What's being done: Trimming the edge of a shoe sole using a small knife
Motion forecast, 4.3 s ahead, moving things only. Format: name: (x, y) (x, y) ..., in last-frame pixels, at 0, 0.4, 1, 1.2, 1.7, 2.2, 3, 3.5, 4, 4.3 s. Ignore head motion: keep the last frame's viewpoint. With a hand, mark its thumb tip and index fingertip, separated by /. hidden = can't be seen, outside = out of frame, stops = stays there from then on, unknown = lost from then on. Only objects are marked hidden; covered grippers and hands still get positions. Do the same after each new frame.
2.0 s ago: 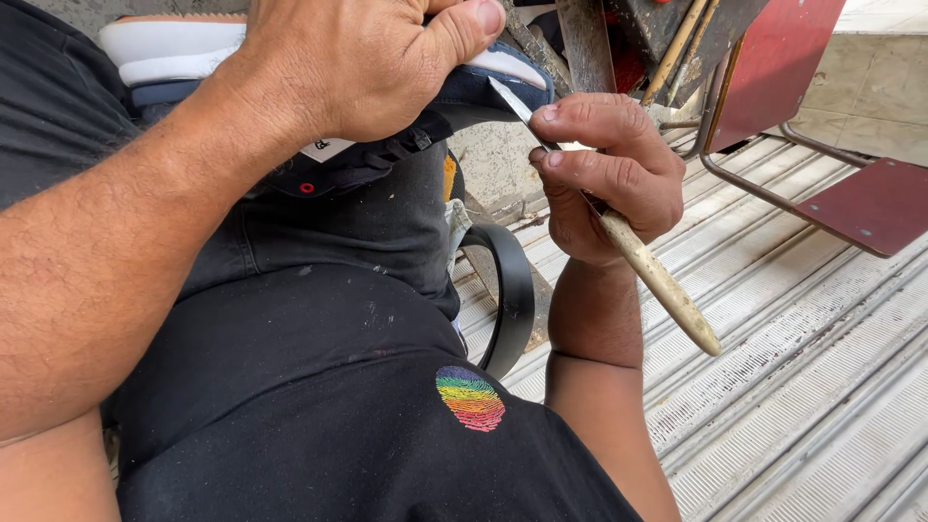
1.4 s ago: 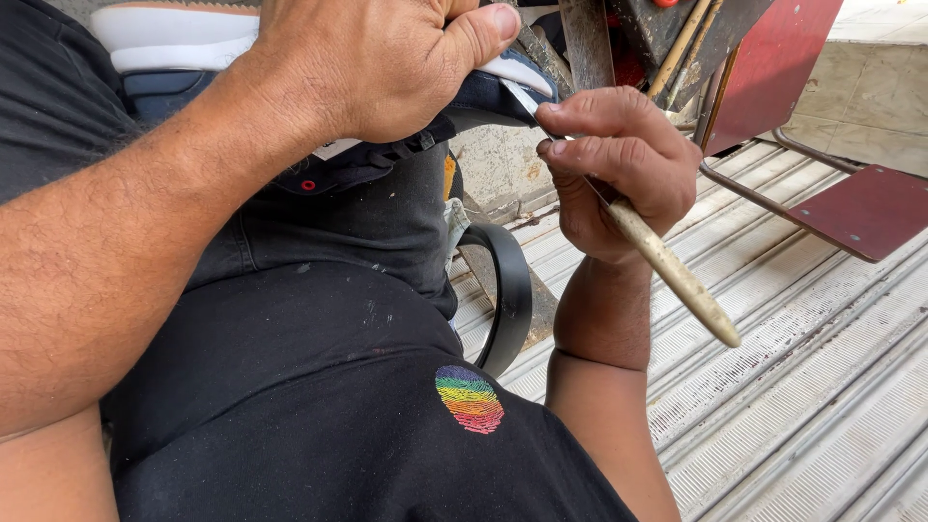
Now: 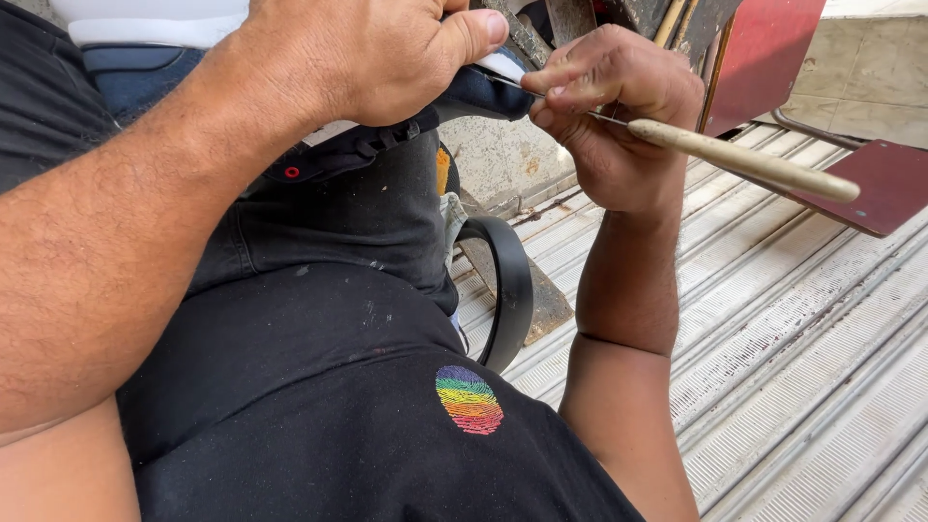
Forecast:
navy sneaker with white sole: (297, 73) (296, 74) (293, 77) (291, 78) (274, 50) (280, 31) (212, 76) (216, 74) (206, 74) (222, 74)
small knife with cream handle: (645, 130) (624, 160) (666, 85) (667, 80) (662, 67) (658, 52) (550, 134) (607, 75) (456, 38) (489, 97)
right hand: (529, 104)/(550, 106) (529, 121)/(547, 123) (539, 58)/(572, 64) (537, 66)/(570, 63) (546, 26)/(584, 24) (547, 0)/(579, 2) (467, 96)/(492, 104) (505, 30)/(528, 38) (399, 10)/(396, 8) (442, 80)/(446, 75)

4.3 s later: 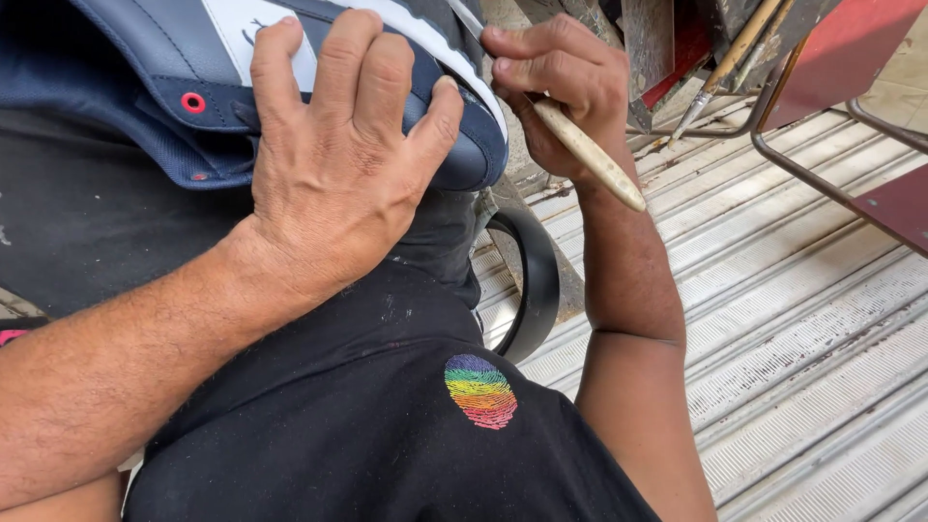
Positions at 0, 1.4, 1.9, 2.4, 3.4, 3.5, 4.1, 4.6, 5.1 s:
navy sneaker with white sole: (239, 80) (252, 55) (270, 57) (267, 51) (273, 78) (272, 77) (276, 78) stops
small knife with cream handle: (547, 112) hidden outside outside (603, 185) (598, 186) (576, 189) (587, 172) (589, 165)
left hand: (420, 97)/(443, 76) (432, 100)/(466, 75) (444, 111)/(478, 79) (449, 99)/(480, 71) (460, 90)/(456, 71) (462, 88)/(456, 71) (472, 88)/(461, 76) (478, 86)/(462, 74) (468, 92)/(459, 72)

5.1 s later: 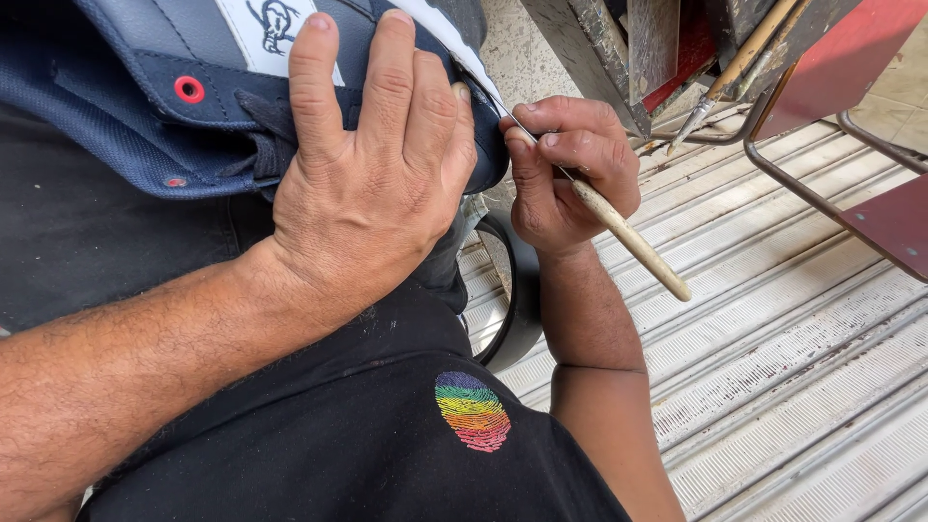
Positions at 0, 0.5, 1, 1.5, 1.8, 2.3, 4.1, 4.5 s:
navy sneaker with white sole: (244, 75) (245, 78) (244, 77) (247, 78) (250, 78) (252, 77) (244, 42) (241, 33)
small knife with cream handle: (580, 187) (582, 198) (569, 203) (582, 215) (580, 220) (575, 218) outside outside
left hand: (454, 105)/(445, 81) (453, 106)/(446, 79) (447, 107)/(443, 78) (454, 108)/(446, 79) (463, 101)/(455, 75) (453, 110)/(452, 70) (474, 95)/(472, 76) (474, 93)/(478, 71)
right hand: (519, 135)/(546, 153) (522, 140)/(548, 161) (513, 146)/(540, 163) (521, 150)/(548, 171) (526, 155)/(555, 176) (525, 155)/(554, 177) outside outside

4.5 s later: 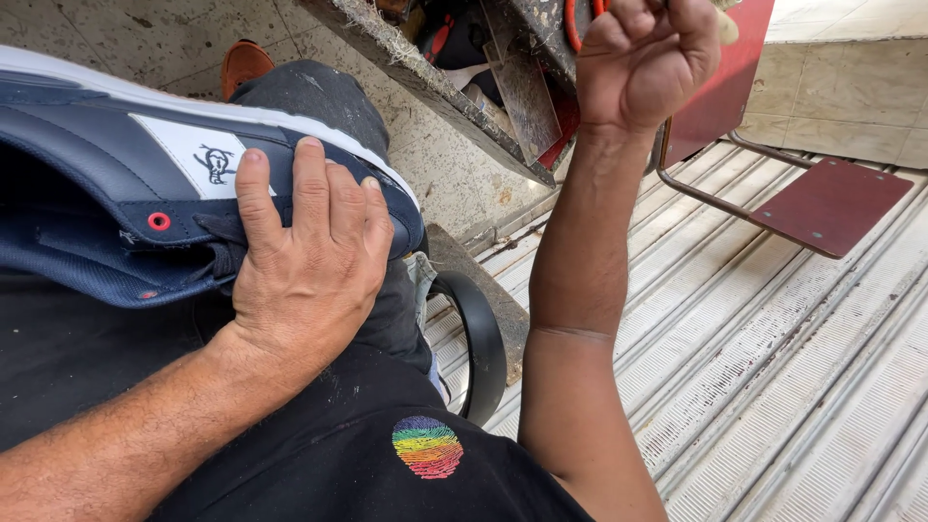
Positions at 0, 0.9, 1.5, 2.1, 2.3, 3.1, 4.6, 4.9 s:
navy sneaker with white sole: (188, 191) (199, 207) (201, 206) (206, 205) (203, 204) (200, 201) (209, 200) (209, 199)
small knife with cream handle: (722, 22) (514, 249) (480, 252) (480, 259) (480, 256) (483, 234) (498, 250) (477, 246)
left hand: (369, 196)/(369, 182) (353, 210)/(346, 174) (361, 213)/(348, 172) (371, 211)/(352, 170) (365, 213)/(352, 171) (370, 199)/(358, 173) stops
right hand: (665, 4)/(672, 9) (468, 223)/(492, 228) (434, 222)/(455, 231) (432, 227)/(452, 238) (434, 222)/(453, 234) (434, 209)/(455, 218) (441, 213)/(465, 229) (425, 212)/(446, 226)

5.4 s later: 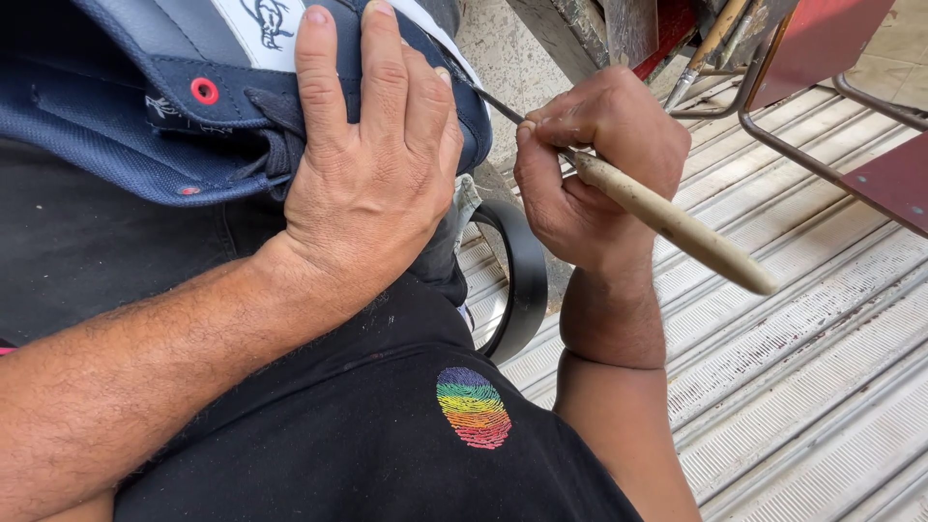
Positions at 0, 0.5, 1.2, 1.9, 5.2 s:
navy sneaker with white sole: (254, 75) (242, 73) (242, 71) (243, 68) (223, 206)
small knife with cream handle: (589, 168) (588, 172) (567, 164) (582, 172) (502, 271)
left hand: (451, 109)/(427, 51) (448, 78)/(427, 60) (446, 84)/(429, 60) (446, 92)/(434, 61) (380, 245)/(361, 124)
right hand: (530, 110)/(545, 143) (529, 121)/(555, 141) (510, 113)/(538, 128) (517, 111)/(544, 139) (399, 290)/(433, 216)

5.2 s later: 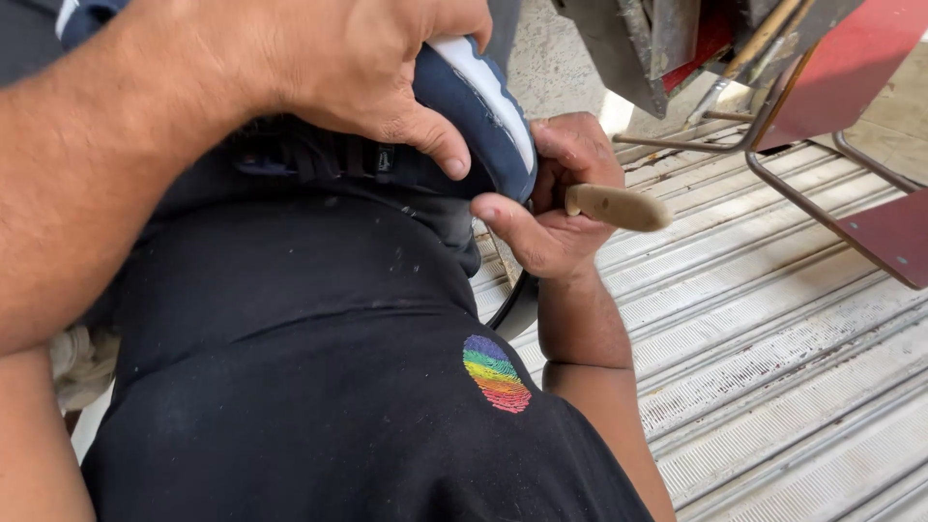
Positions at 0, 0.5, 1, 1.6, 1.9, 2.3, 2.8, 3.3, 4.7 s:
navy sneaker with white sole: (326, 101) (283, 178) (275, 179) (283, 182) (282, 174) (284, 177) (294, 186) (291, 144) (361, 68)
small knife with cream handle: (583, 200) (507, 235) (465, 188) (578, 183) (557, 146) (488, 228) (471, 242) (624, 192) outside
left hand: (453, 176)/(455, 58) (391, 246)/(402, 170) (380, 252)/(408, 144) (377, 252)/(413, 146) (376, 247)/(407, 142) (385, 249)/(416, 158) (387, 253)/(419, 161) (422, 207)/(413, 96) outside
right hand: (481, 206)/(523, 142) (442, 270)/(459, 220) (452, 271)/(430, 181) (542, 234)/(529, 205) (506, 151)/(515, 155) (456, 272)/(438, 166) (445, 301)/(418, 185) (580, 206)/(574, 195) outside

